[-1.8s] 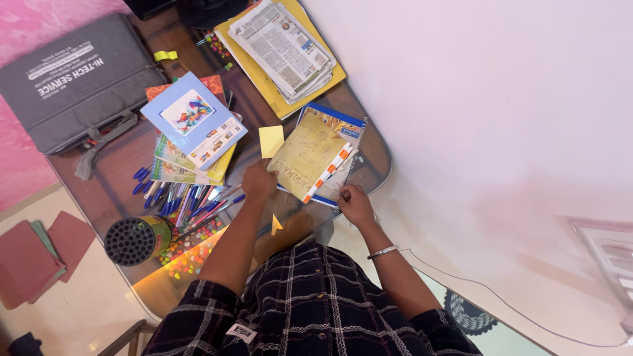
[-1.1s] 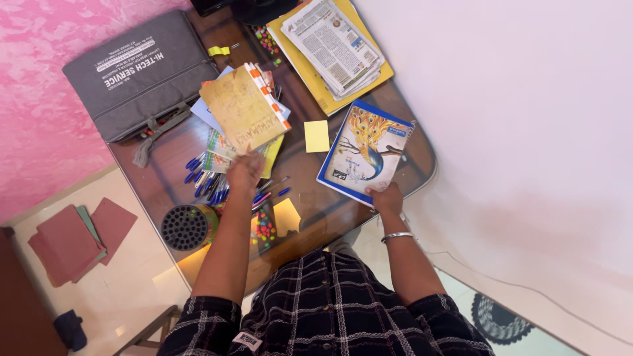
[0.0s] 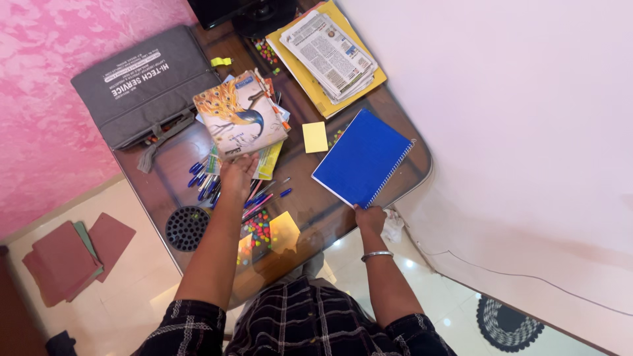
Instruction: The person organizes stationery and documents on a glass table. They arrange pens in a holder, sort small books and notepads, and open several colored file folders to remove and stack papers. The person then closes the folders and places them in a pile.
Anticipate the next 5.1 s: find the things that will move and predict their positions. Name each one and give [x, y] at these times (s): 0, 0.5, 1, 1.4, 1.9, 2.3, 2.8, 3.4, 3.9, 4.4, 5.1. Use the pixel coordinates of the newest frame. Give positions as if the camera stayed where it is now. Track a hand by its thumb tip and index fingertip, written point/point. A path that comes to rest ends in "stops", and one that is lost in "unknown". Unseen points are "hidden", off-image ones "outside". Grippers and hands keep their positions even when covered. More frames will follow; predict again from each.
blue spiral notebook: [363, 158] [346, 184] [240, 173] [158, 93] [149, 109] stops
folded newspaper with text columns: [326, 54] [326, 54] [326, 54] [326, 54] [326, 54] [328, 63] [326, 72] [341, 88] [324, 160] [283, 152] [186, 90]
folded newspaper with maroon advert: hidden hidden hidden hidden hidden hidden hidden hidden hidden [315, 175] [286, 178]
yellow file folder: [326, 62] [326, 62] [326, 62] [326, 62] [326, 62] [326, 62] [324, 74] [331, 87] [318, 151] [289, 187] [289, 187]
white file folder with black lining: hidden hidden hidden hidden hidden hidden hidden [314, 23] [333, 96] [332, 144] [332, 144]
orange file folder: hidden hidden hidden hidden hidden hidden hidden [300, 25] [319, 91] [325, 149] [325, 149]
left hand: [246, 156]/[244, 150] [289, 196]/[298, 200] [214, 170]/[222, 171] [168, 131]/[177, 133] [262, 124]/[266, 126] [317, 94]/[318, 93] [318, 89]/[296, 92] [327, 123]/[318, 123] [299, 159]/[288, 146] [260, 153]/[259, 154] [266, 193]/[259, 187]
right hand: [356, 205]/[370, 209] [352, 226]/[351, 214] [280, 229]/[271, 217] [268, 226]/[264, 221] [313, 158]/[313, 157] [350, 75]/[365, 58] [342, 89]/[372, 68] [353, 111]/[383, 90] [316, 189]/[350, 194] [298, 221]/[319, 221] [307, 210]/[319, 213]

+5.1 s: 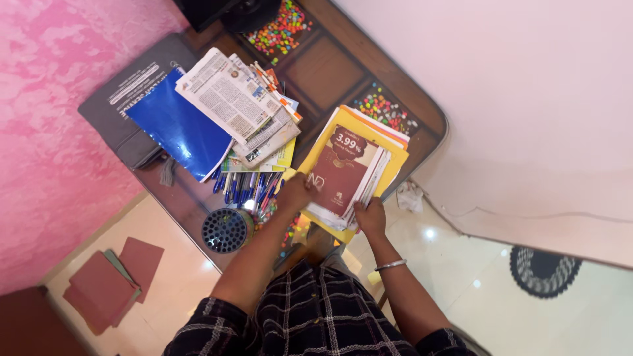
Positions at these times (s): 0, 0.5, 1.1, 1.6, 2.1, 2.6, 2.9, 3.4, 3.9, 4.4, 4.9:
folded newspaper with maroon advert: [341, 170] [314, 135] [311, 85] [311, 85] [311, 85] [311, 85] [311, 85] hidden hidden hidden hidden
folded newspaper with pale blue advert: hidden [348, 177] [344, 177] [304, 111] [297, 91] [297, 91] [297, 91] hidden hidden hidden hidden
folded newspaper with yellow advert: hidden hidden hidden [340, 183] [342, 184] [328, 136] [310, 93] stops
folded newspaper with bold Hindi headline: hidden hidden hidden hidden hidden [347, 188] [347, 188] [339, 145] [319, 61] stops
yellow file folder: [348, 176] [348, 176] [348, 176] [348, 176] [348, 176] [348, 176] [348, 176] [348, 176] [357, 179] [373, 179] [385, 177]
left hand: [314, 190]/[305, 185] [285, 156]/[283, 146] [316, 192]/[308, 181] [284, 134]/[277, 128] [317, 194]/[308, 183] [286, 138]/[282, 138] [309, 167]/[304, 166] [312, 161]/[309, 151] [319, 189]/[303, 169] [329, 212]/[320, 178] [342, 209]/[324, 177]
right hand: [357, 201]/[368, 202] [366, 202]/[373, 203] [363, 204]/[363, 202] [365, 206]/[364, 203] [364, 208]/[362, 204] [367, 210]/[366, 203] [367, 208]/[366, 202] [374, 206]/[384, 204] [372, 207]/[378, 204] [374, 210]/[378, 205] [386, 210]/[394, 204]

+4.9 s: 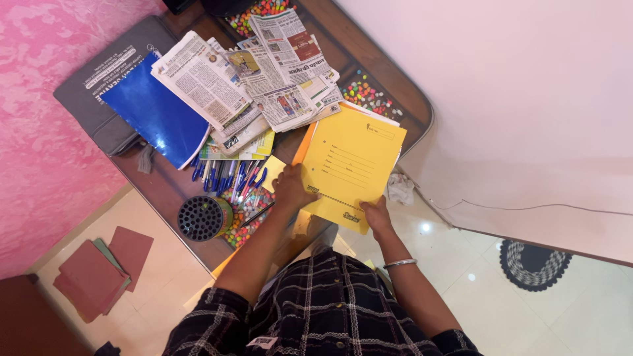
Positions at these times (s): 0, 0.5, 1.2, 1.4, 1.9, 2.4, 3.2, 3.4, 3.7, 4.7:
yellow file folder: [350, 168] [363, 171] [320, 163] [318, 160] [325, 162] [277, 174] stops
bunch of lined sheets: hidden hidden [358, 172] [357, 173] [355, 173] [367, 177] [310, 131] [213, 89] [198, 92] [185, 83]
printed table forms with round seal: hidden hidden hidden hidden hidden hidden [359, 175] [353, 172] [358, 175] [234, 112]
left hand: [317, 200]/[299, 168] [352, 228]/[360, 201] [233, 174]/[198, 173] [279, 180]/[259, 165] [313, 213]/[306, 183] [319, 203]/[308, 181] [277, 166]/[271, 159] [208, 136]/[201, 132] [197, 130]/[189, 132] [223, 136]/[220, 131]
right hand: [362, 201]/[371, 194] [385, 191]/[388, 180] [379, 195]/[390, 188] [379, 193]/[385, 187] [368, 199]/[383, 183] [381, 191]/[384, 182] [370, 198]/[384, 192] [368, 196]/[379, 198] [376, 198]/[384, 196] [363, 197]/[377, 200]

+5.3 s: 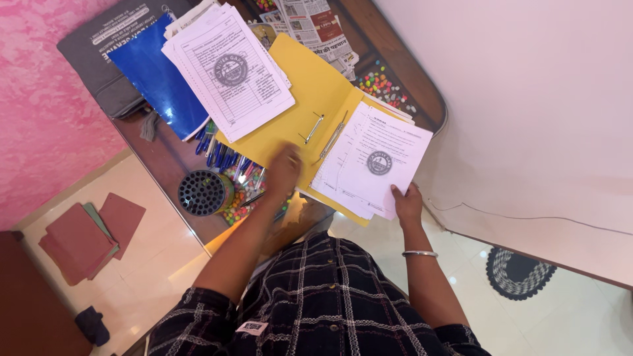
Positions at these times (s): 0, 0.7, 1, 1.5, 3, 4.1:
yellow file folder: [326, 138] [326, 138] [326, 138] [326, 138] [422, 147] [410, 154]
orange file folder: hidden hidden hidden hidden [328, 138] [342, 131]
printed text sheets with round seal: [380, 162] [376, 163] [372, 165] [361, 157] [225, 64] [225, 64]
left hand: [298, 161]/[296, 153] [335, 194]/[319, 170] [345, 185]/[332, 168] [318, 166]/[316, 147] [362, 212]/[380, 180] [345, 160]/[332, 153]
right hand: [392, 187]/[397, 183] [385, 194]/[390, 187] [380, 197]/[386, 189] [381, 193]/[380, 196] [444, 184]/[430, 181] [419, 185]/[419, 176]

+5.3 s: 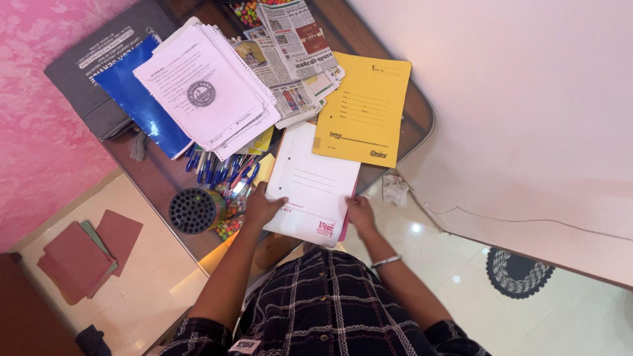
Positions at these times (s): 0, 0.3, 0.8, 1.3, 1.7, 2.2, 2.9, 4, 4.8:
white file folder with black lining: [314, 185] [306, 189] [286, 213] [273, 207] [272, 195] [227, 181] [240, 166] [226, 166] [226, 166]
orange file folder: [277, 160] [267, 167] [289, 190] [236, 247] stops
filled-in forms with round seal: hidden hidden hidden hidden hidden [258, 199] [258, 199] [247, 202] [51, 104]
left hand: [286, 201]/[267, 188] [277, 208]/[265, 194] [242, 227]/[230, 201] [240, 270]/[252, 229] [254, 246]/[258, 235] [166, 188]/[153, 180] [179, 211]/[140, 171] [223, 215]/[216, 197] [118, 117]/[119, 109]
right hand: [347, 198]/[351, 199] [324, 216]/[327, 216] [289, 248]/[296, 244] [279, 247]/[294, 233] [296, 226]/[316, 211] outside [282, 234]/[297, 231] [276, 240]/[282, 239] [275, 236]/[280, 235]

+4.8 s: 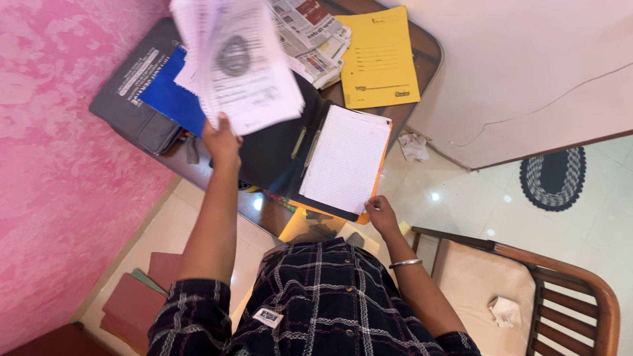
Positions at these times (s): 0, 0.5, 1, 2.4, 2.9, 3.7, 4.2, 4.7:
filled-in forms with round seal: [237, 59] [188, 83] [188, 83] [188, 83] [188, 83] hidden hidden hidden
bunch of lined sheets: [345, 159] [345, 159] [351, 154] [224, 92] [197, 85] stops
stack of lined sheets: hidden hidden hidden [350, 161] [347, 161] [363, 155] [363, 154] [358, 175]
left hand: [222, 114]/[218, 108] [228, 121]/[201, 124] [330, 218]/[322, 188] [228, 126]/[223, 124] [261, 145]/[255, 135] [339, 211]/[322, 184] [338, 204]/[319, 180] [339, 191]/[332, 188]
right hand: [367, 204]/[370, 203] [369, 205]/[372, 203] [366, 203]/[376, 195] [367, 201]/[381, 200] [361, 202]/[379, 203] [375, 203]/[383, 197] [384, 186]/[390, 182] [374, 211]/[375, 201]

